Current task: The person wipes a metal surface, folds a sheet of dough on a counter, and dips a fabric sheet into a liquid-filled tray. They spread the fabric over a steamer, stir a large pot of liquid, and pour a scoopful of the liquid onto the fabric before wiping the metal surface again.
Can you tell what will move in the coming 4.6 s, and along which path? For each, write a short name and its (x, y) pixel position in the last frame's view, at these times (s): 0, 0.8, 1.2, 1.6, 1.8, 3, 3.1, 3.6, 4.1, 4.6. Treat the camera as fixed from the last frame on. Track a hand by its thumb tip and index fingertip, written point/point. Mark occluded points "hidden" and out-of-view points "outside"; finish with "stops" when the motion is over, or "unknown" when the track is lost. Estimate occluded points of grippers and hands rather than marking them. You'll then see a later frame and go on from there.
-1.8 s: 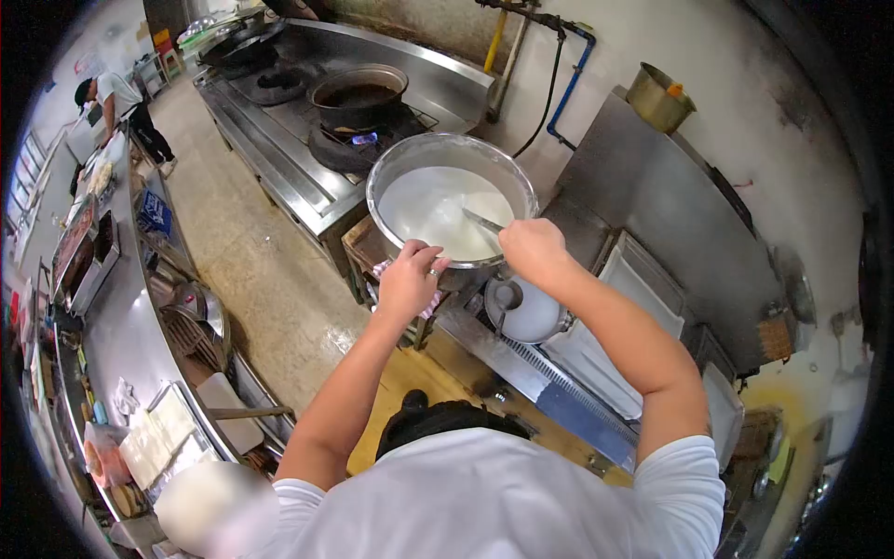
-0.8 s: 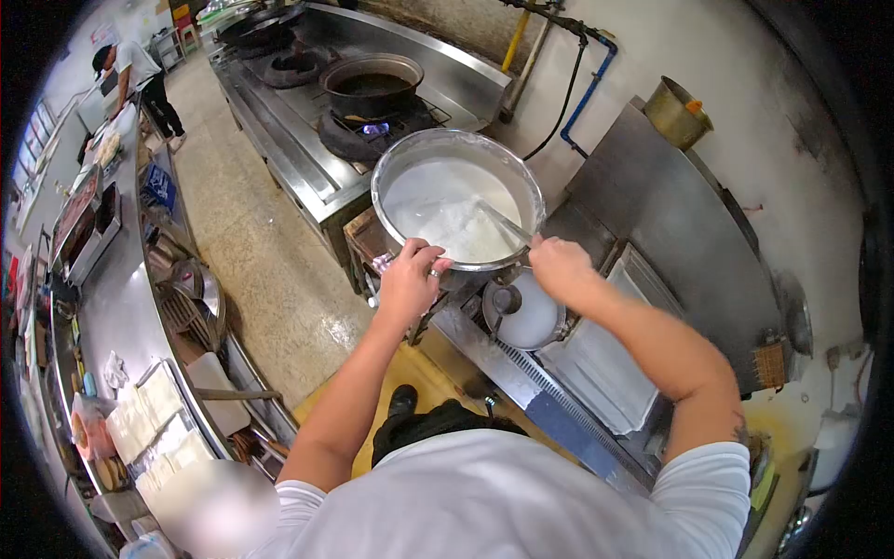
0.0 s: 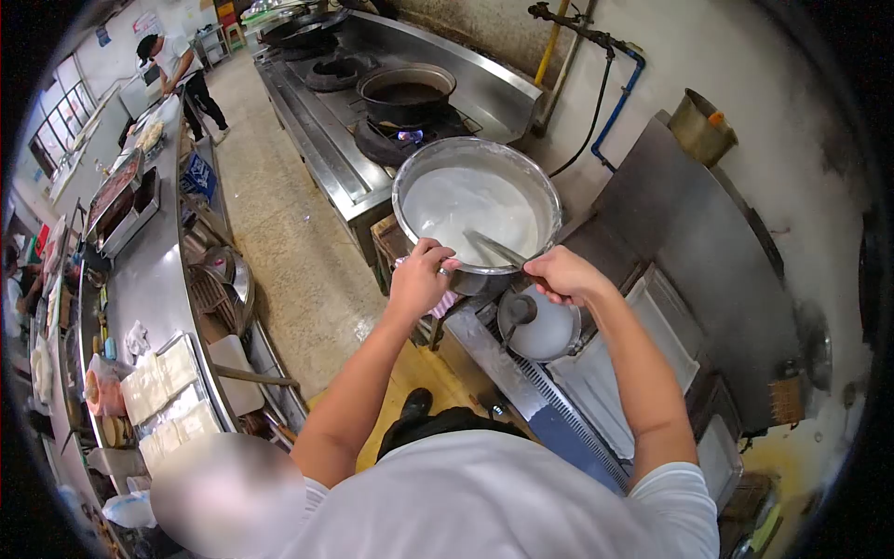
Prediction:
long ladle with wooden handle: (508, 256) (539, 248) (562, 245) (533, 180) (503, 167) (390, 188) (390, 191) (394, 203) (394, 219) (394, 219)
small metal scoop: (520, 312) (520, 312) (521, 311) (522, 310) (522, 310) (500, 180) (495, 181) (475, 207) (540, 207) (654, 335)
left hand: (455, 262)/(451, 256) (551, 302)/(565, 280) (600, 268)/(605, 266) (545, 164)/(552, 159) (507, 142)/(508, 133) (386, 171)/(387, 160) (393, 174)/(394, 164) (407, 188)/(403, 172) (452, 273)/(447, 264) (587, 368)/(592, 352)
right hand: (528, 268)/(532, 281) (576, 332)/(574, 315) (616, 312)/(597, 303) (512, 322)/(520, 331) (511, 319)/(517, 329) (510, 193)/(511, 195) (505, 195)/(506, 196) (488, 215)/(490, 218) (554, 227)/(555, 234) (663, 359)/(660, 367)

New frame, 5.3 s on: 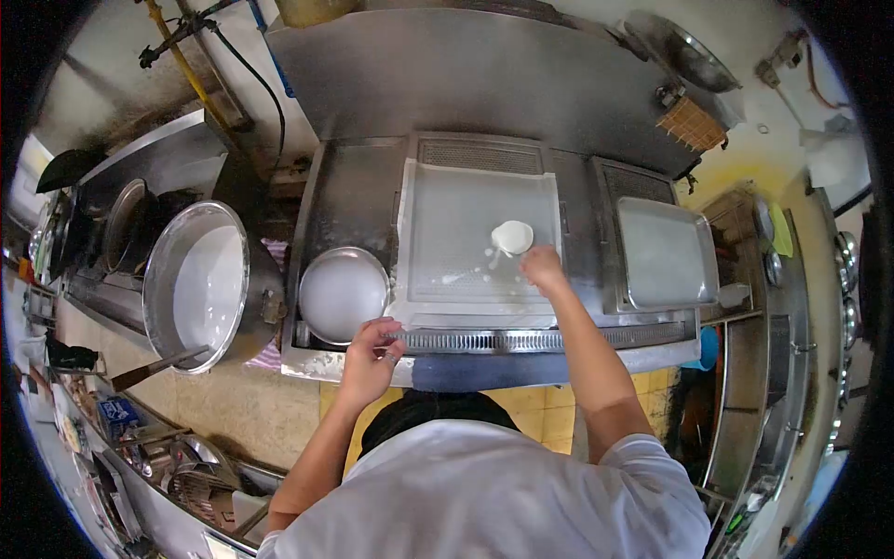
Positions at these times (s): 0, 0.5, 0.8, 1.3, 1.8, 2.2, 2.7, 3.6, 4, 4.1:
small metal scoop: (514, 239) (520, 257) (529, 249) (529, 184) (552, 205) (528, 210) (476, 232) (342, 312) stops
left hand: (400, 344)/(397, 327) (370, 346)/(368, 329) (361, 347)/(359, 332) (419, 322)/(415, 302) (475, 246)/(444, 225) (472, 226)/(442, 209) (351, 303)/(340, 291) (320, 443)/(314, 438) (338, 529)/(329, 527) (340, 558)/(332, 557)
right hand: (519, 260)/(520, 266) (527, 283)/(528, 281) (534, 274)/(536, 272) (536, 221)/(535, 202) (558, 250)/(554, 221) (549, 256)/(545, 222) (498, 279)/(484, 258) (358, 369)/(350, 363) (338, 489)/(324, 484) (341, 528)/(329, 522)

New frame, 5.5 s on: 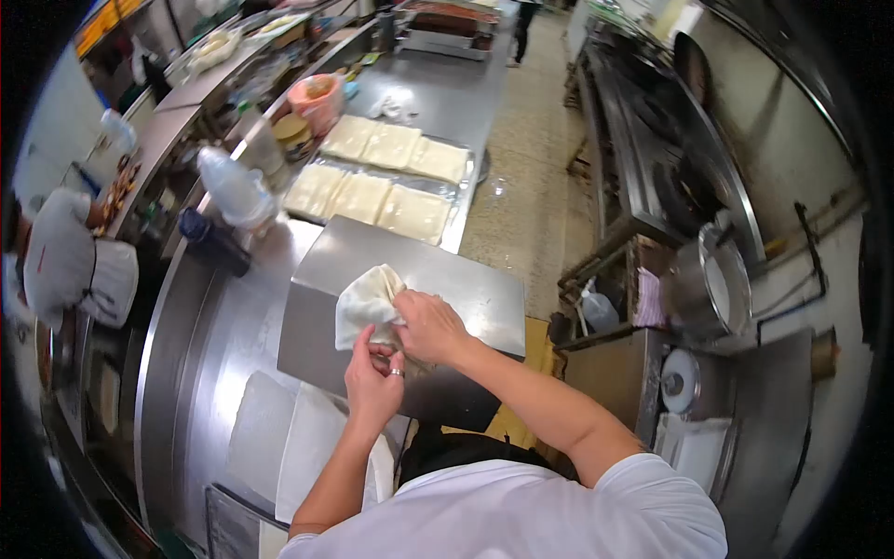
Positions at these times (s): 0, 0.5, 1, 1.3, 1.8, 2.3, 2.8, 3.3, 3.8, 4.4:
peaked steel steamer lid: (405, 321) (618, 392) (693, 484) (701, 500) (709, 473) (705, 467) stops
crumpled off-white rag: (370, 307) (638, 394) (721, 480) (727, 495) (733, 473) (728, 467) stops
left hand: (398, 359)/(373, 326) (637, 458)/(650, 421) (706, 500)/(728, 475) (715, 472)/(728, 452) (716, 436)/(725, 421) (716, 427)/(723, 412) (715, 434)/(723, 420) (710, 459)/(718, 448) (664, 544)/(668, 537) (668, 525)/(664, 538)
right hand: (401, 326)/(404, 312) (643, 426)/(655, 415) (717, 494)/(723, 496) (728, 504)/(728, 511) (737, 477)/(735, 486) (733, 470)/(731, 479) (731, 469)/(727, 478) (726, 475)/(725, 481) outside (655, 550)/(665, 535)

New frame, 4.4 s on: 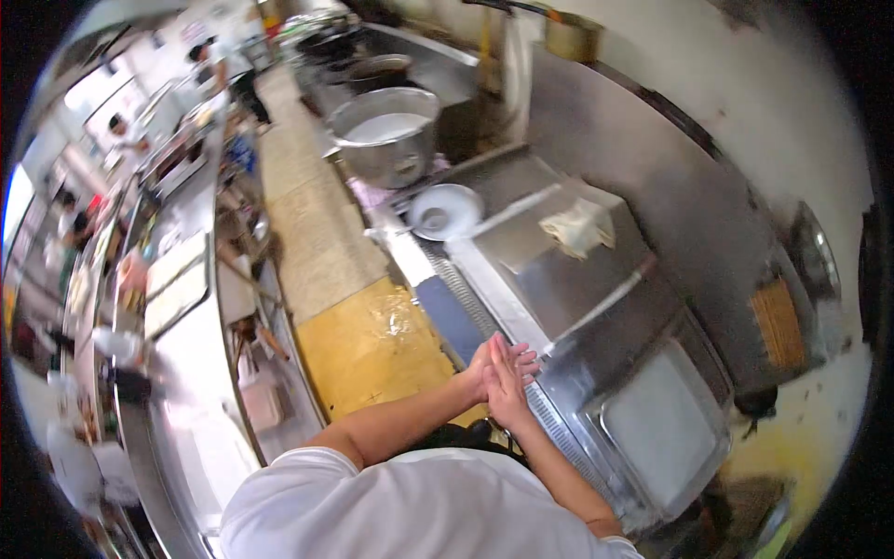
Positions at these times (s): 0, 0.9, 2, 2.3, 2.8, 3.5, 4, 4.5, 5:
white fabric sheet: (212, 454) (229, 468) (236, 455) (253, 444) (277, 453) (437, 524) (613, 518) (718, 435) (685, 418)
left hand: (495, 330)/(525, 347) (267, 503)/(251, 505) (242, 494)/(251, 495) (266, 484)/(277, 490) (316, 495)/(329, 499) (411, 534)/(416, 526) (651, 523)/(668, 501) (691, 384)/(692, 384) (631, 429)/(636, 423)
right hand: (489, 369)/(491, 342) (274, 456)/(276, 444) (231, 401)/(233, 402) (275, 381)/(275, 384) (330, 389)/(331, 392) (471, 549)/(473, 519) (655, 533)/(663, 531) (719, 499)/(725, 489) (663, 472)/(668, 458)

